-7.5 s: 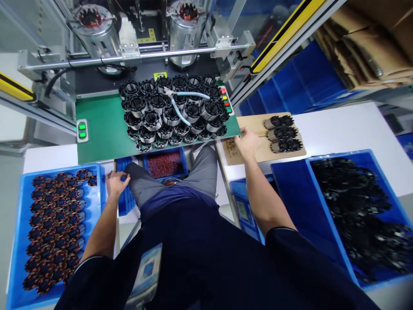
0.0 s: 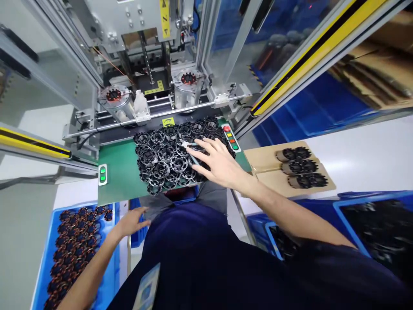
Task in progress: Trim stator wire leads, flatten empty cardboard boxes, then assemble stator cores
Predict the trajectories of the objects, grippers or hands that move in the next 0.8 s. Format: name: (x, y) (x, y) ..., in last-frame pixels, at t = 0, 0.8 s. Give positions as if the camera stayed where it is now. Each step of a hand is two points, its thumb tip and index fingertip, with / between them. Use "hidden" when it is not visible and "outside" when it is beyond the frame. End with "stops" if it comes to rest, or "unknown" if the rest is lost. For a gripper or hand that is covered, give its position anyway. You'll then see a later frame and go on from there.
left hand: (151, 223)/(150, 210) (125, 102)/(106, 92)
right hand: (195, 166)/(187, 151) (186, 101)/(190, 100)

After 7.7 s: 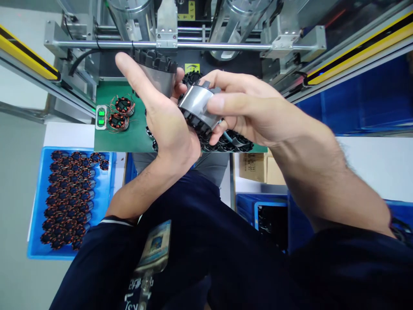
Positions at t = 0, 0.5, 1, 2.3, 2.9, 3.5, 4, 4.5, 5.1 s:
unwound black and steel stator core: (201, 108) (200, 110) (200, 99) outside outside outside stops
unwound black and steel stator core: hidden hidden (126, 84) (102, 145) (110, 142) (143, 80) (150, 96) (137, 89) (120, 88)
right hand: (194, 108)/(193, 99) (187, 101)/(184, 112) (197, 67)/(190, 74) outside outside (150, 94)/(118, 59) (175, 115)/(126, 66) (168, 123)/(110, 65) (106, 87)/(121, 86)

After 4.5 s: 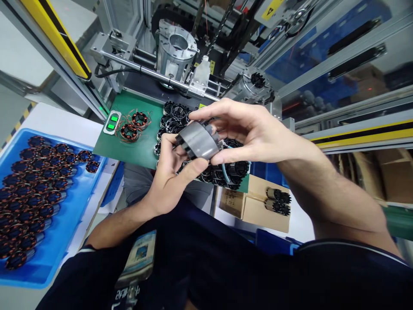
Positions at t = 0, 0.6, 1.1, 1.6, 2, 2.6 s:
unwound black and steel stator core: (199, 141) (184, 134) (158, 127) (161, 130) (156, 132) (176, 23)
left hand: (205, 163)/(190, 145) (169, 118)/(200, 145) (158, 139)/(158, 131) (166, 151)/(145, 126) (159, 150)/(149, 138) (112, 132)/(102, 127)
right hand: (214, 173)/(188, 122) (183, 138)/(177, 127) (165, 149)/(140, 110) (170, 148)/(146, 115) (172, 158)/(135, 120) (168, 46)/(170, 15)

